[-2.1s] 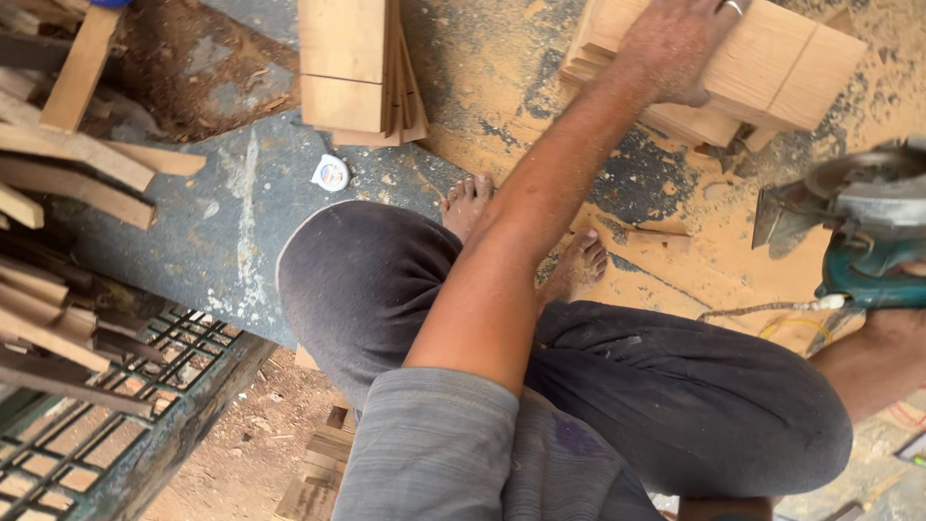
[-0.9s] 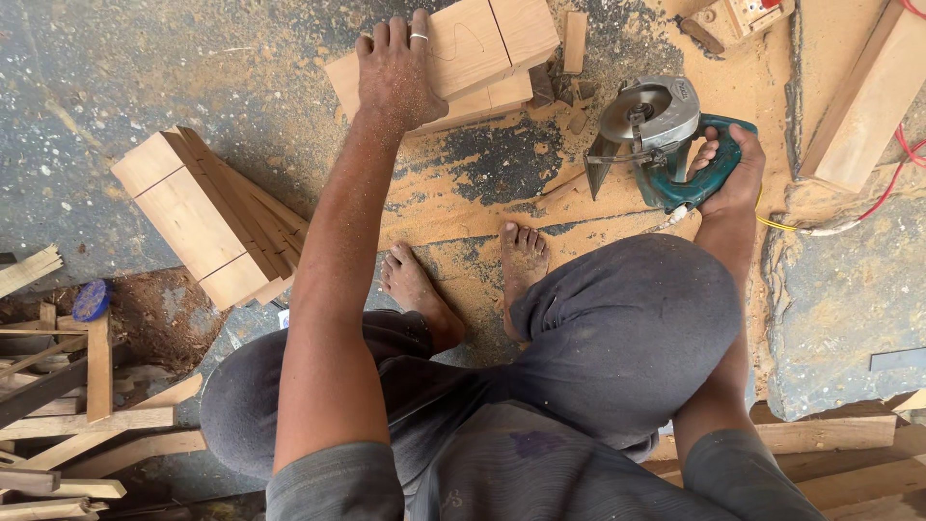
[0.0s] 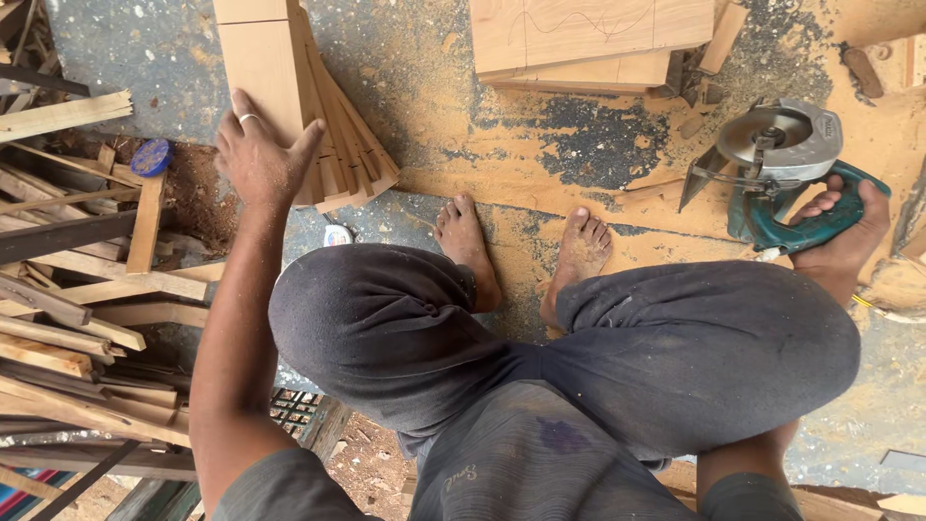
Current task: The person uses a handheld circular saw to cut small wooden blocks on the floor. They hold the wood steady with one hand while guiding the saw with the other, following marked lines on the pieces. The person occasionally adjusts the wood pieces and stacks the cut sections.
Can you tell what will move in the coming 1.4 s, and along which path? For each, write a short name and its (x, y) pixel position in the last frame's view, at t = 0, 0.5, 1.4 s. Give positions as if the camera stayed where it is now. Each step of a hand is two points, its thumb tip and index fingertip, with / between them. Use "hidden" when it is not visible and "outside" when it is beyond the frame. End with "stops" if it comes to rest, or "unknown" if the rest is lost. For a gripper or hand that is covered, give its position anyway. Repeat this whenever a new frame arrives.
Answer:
wooden board with two grooves: (593, 26) (593, 26) (590, 5)
left hand: (316, 132)/(231, 97) (544, 95)/outside (556, 55)/outside

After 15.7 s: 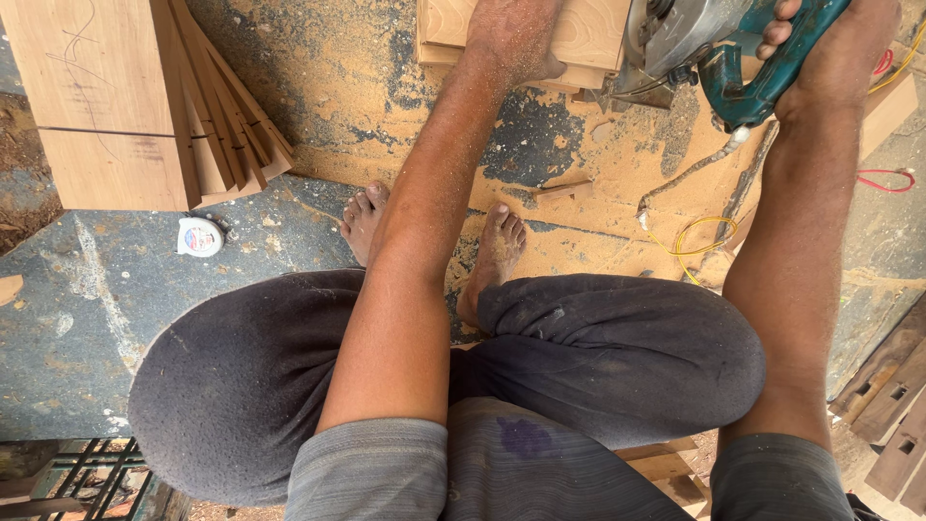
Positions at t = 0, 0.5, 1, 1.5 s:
teal handheld circular saw: (723, 43) (738, 14) (793, 137) (800, 150)
wooden board with two grooves: hidden (535, 22) (506, 6) outside
right hand: outside/(802, 10) outside outside/(847, 128) outside/(855, 142)

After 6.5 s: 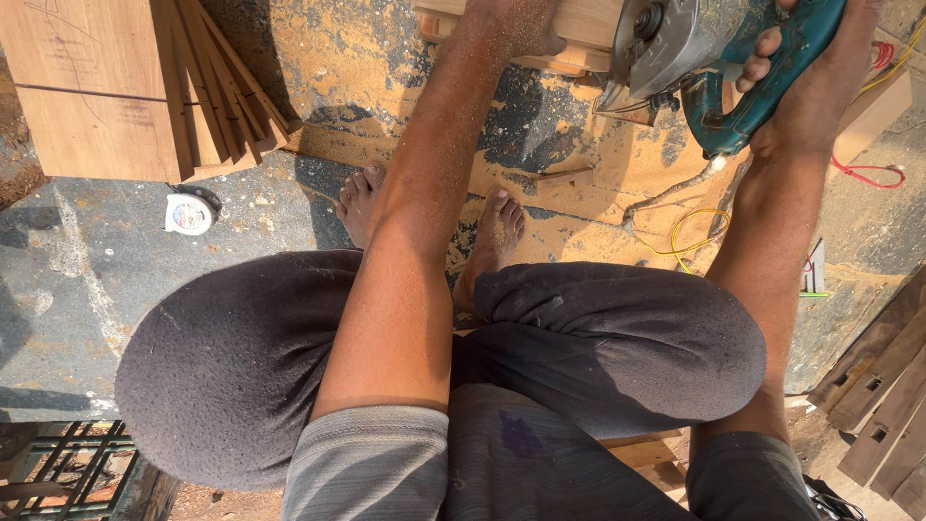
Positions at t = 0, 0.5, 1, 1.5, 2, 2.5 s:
teal handheld circular saw: (712, 61) (714, 55) (717, 41) outside (748, 85) (667, 154)
wooden board with two grooves: hidden hidden (522, 12) (520, 5) outside outside
right hand: (866, 18)/(792, 27) outside/(795, 13) outside outside (858, 71)/(821, 71) (717, 174)/(714, 168)

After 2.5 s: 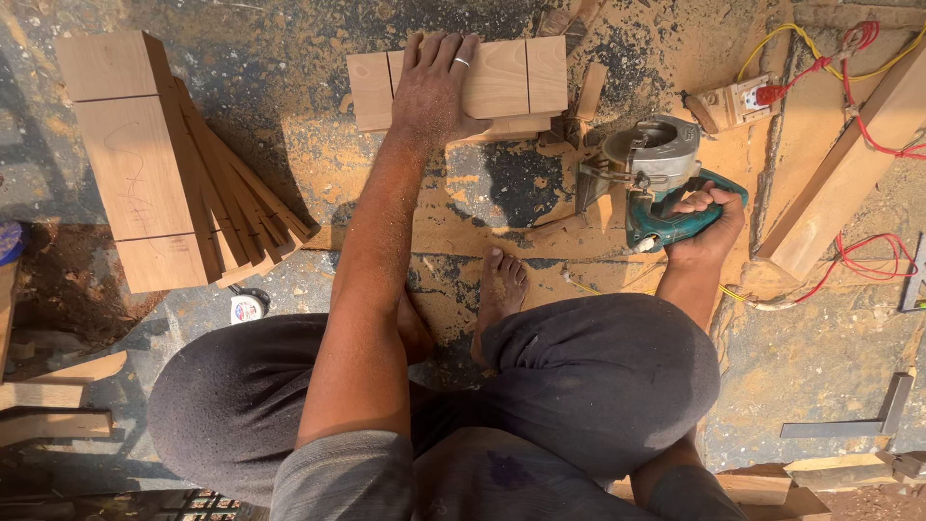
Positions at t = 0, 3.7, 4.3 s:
teal handheld circular saw: (660, 181) (652, 188) (688, 179)
wooden board with two grooves: (460, 82) (490, 63) (490, 63)
left hand: (483, 122)/(470, 33) (387, 25)/(375, 4) (380, 24)/outside
right hand: (718, 190)/(715, 184) (607, 149)/(611, 124) (721, 217)/(720, 207)

